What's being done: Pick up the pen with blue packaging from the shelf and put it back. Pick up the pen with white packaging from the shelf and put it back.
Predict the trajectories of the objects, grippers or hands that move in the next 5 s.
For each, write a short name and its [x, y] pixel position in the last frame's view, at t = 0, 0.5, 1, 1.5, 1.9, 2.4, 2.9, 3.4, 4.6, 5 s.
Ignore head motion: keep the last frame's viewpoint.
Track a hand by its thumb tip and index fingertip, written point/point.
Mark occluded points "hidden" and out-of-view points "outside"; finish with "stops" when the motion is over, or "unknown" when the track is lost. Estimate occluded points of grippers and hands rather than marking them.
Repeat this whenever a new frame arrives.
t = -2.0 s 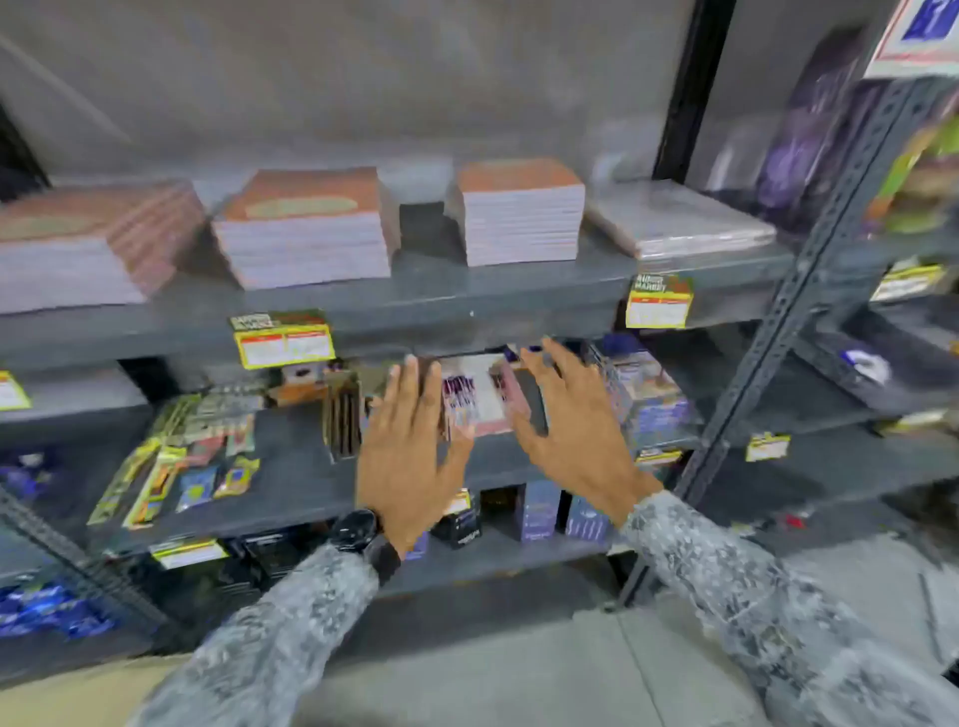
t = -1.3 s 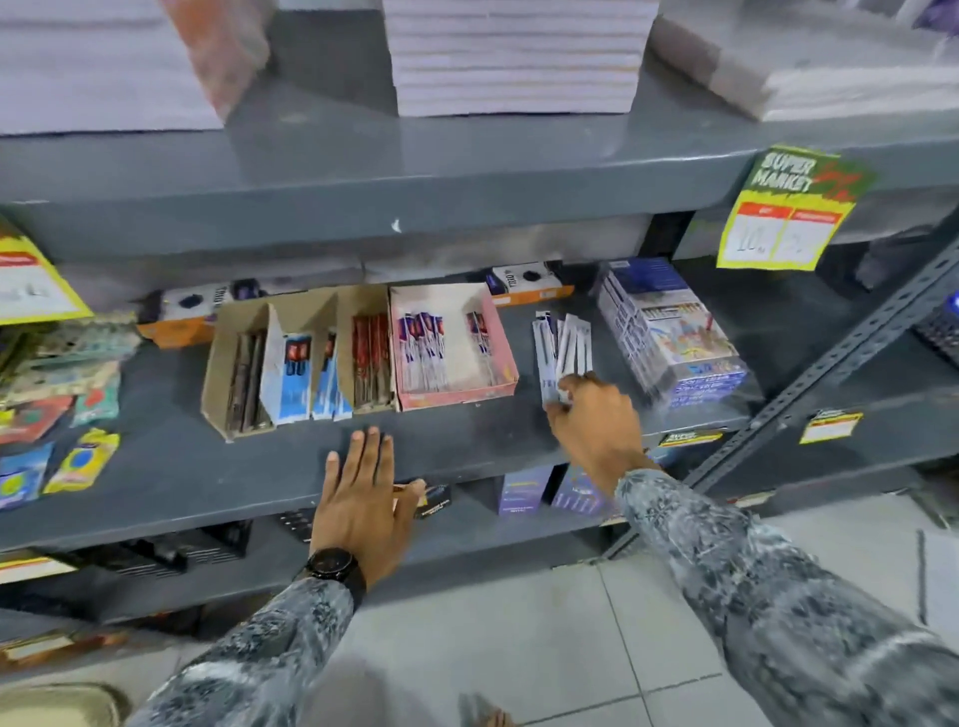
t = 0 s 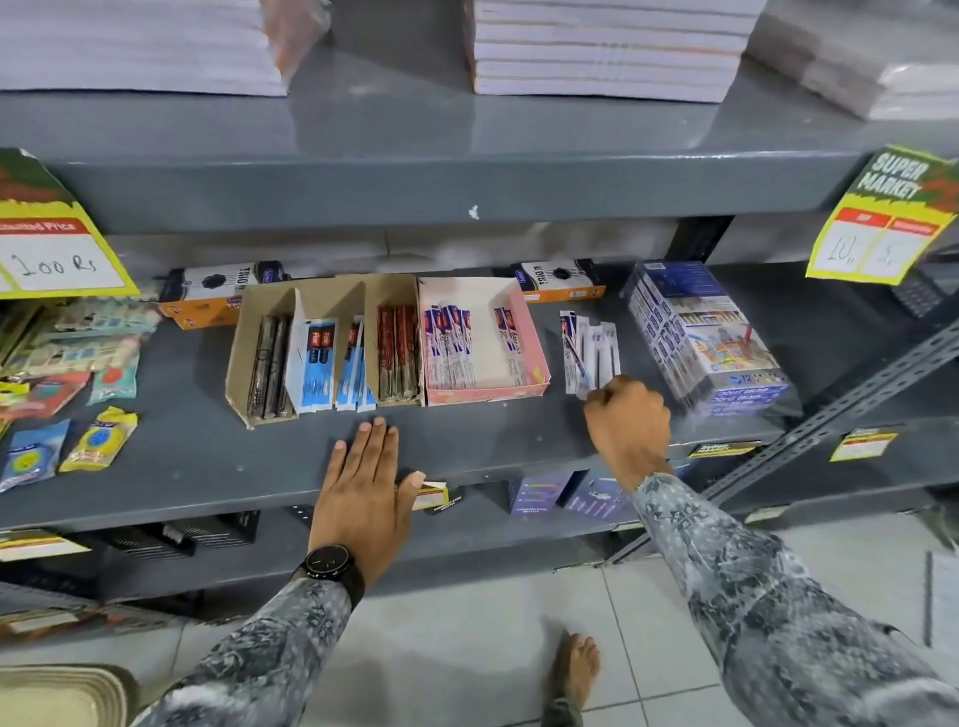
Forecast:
pen in blue packaging: [596, 360] [465, 437] [428, 463] [350, 367] stops
pen in white packaging: hidden hidden hidden hidden hidden [606, 360] [527, 339] [396, 450] [482, 346] [482, 346]
left hand: [413, 473]/[387, 432] [398, 416]/[422, 438] [369, 422]/[378, 430] [313, 486]/[288, 444] [342, 472]/[316, 438] [350, 471]/[324, 435] [367, 443]/[364, 439] [358, 441]/[372, 457] [363, 478]/[344, 439] [366, 480]/[346, 438]
right hand: [603, 395]/[606, 401] [524, 437]/[517, 439] [477, 491]/[476, 487] [343, 429]/[349, 411] [558, 429]/[544, 419] [607, 397]/[614, 401] [576, 381]/[569, 378] [467, 466]/[465, 464] [585, 381]/[574, 377] [582, 371]/[594, 365]

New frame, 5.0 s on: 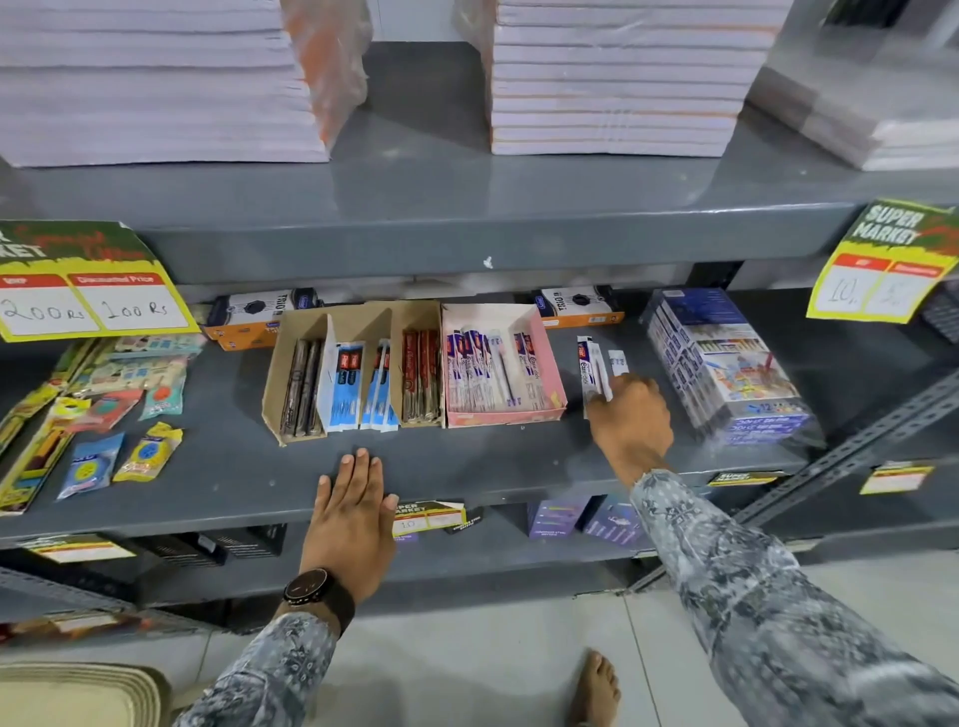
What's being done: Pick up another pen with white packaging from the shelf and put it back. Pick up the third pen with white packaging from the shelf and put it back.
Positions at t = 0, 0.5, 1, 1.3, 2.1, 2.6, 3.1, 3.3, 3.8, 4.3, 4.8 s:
pen in white packaging: [602, 373] [604, 379] [463, 397] [413, 480] [496, 381] [486, 374] [486, 374] [486, 374] hidden hidden hidden
pen in white packaging: [619, 367] [619, 367] [619, 367] [619, 367] [619, 367] [619, 367] [621, 395] [619, 366] [436, 476] [513, 355] [520, 369]
left hand: [388, 498]/[371, 457] [388, 499]/[372, 458] [396, 445]/[419, 461] [386, 464]/[405, 467] [388, 503]/[364, 463] [383, 504]/[366, 463] [384, 504]/[364, 465] [385, 500]/[367, 462] [391, 462]/[403, 472] [387, 487]/[370, 461] [384, 497]/[370, 462]
right hand: [599, 397]/[611, 391] [618, 411]/[630, 419] [536, 432]/[529, 426] [492, 491]/[482, 486] [533, 393]/[532, 397] [601, 398]/[589, 388] [641, 430]/[654, 431] [630, 414]/[615, 412] [484, 470]/[478, 476] [523, 395]/[527, 400] [600, 408]/[591, 401]

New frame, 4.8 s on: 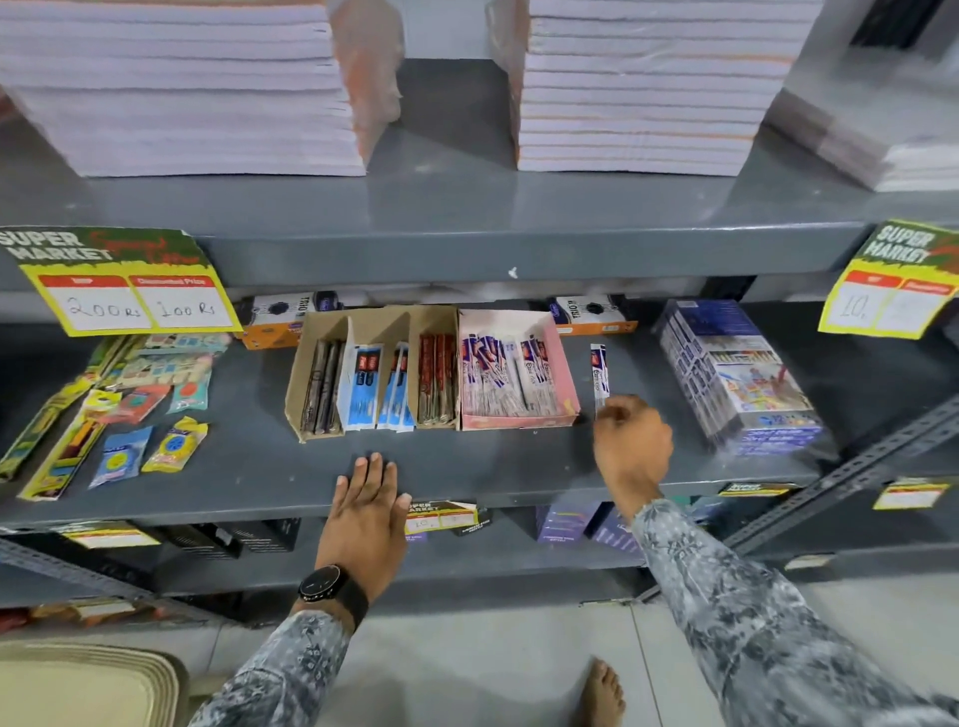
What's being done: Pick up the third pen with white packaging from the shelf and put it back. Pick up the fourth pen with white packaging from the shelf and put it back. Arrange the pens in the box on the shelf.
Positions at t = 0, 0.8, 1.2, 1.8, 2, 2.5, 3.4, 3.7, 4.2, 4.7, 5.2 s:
pen in white packaging: [599, 375] [611, 382] [600, 387] [603, 387] [595, 359] [470, 467] [537, 369] [535, 370] hidden hidden hidden
left hand: [400, 496]/[386, 461] [401, 498]/[388, 460] [402, 496]/[387, 464] [401, 500]/[388, 462] [402, 490]/[391, 461] [419, 467]/[424, 470] [402, 484]/[384, 449] [406, 483]/[385, 455] [485, 408]/[478, 369] [475, 398]/[461, 352] [468, 403]/[452, 358]
right hand: [612, 416]/[603, 408] [619, 426]/[634, 427] [625, 417]/[648, 419] [625, 421]/[637, 425] [595, 405]/[598, 402] [510, 473]/[516, 459] [559, 391]/[558, 389] [552, 398]/[558, 399] [523, 377]/[532, 379] [525, 373]/[532, 374] [522, 377]/[524, 373]

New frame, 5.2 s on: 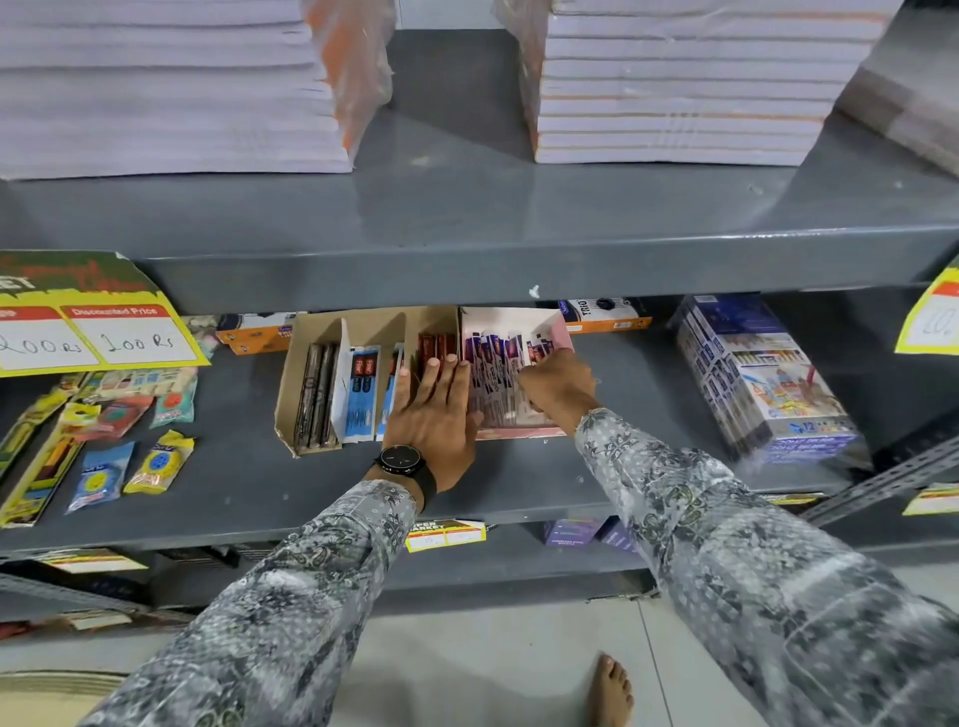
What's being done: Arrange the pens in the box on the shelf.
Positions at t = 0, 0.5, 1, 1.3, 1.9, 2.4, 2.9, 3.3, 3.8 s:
left hand: [474, 413]/[455, 364] [476, 410]/[461, 358] [476, 411]/[463, 354] [473, 414]/[459, 356] [462, 404]/[443, 354] [385, 443]/[372, 387] [335, 454]/[316, 390] [334, 465]/[321, 389] [314, 495]/[301, 433]
right hand: [531, 383]/[533, 378] [486, 416]/[478, 372] [495, 413]/[495, 371] [505, 394]/[508, 365] [507, 388]/[508, 368] [439, 430]/[437, 407] [374, 429]/[374, 404] [380, 439]/[373, 387] [398, 479]/[362, 417]

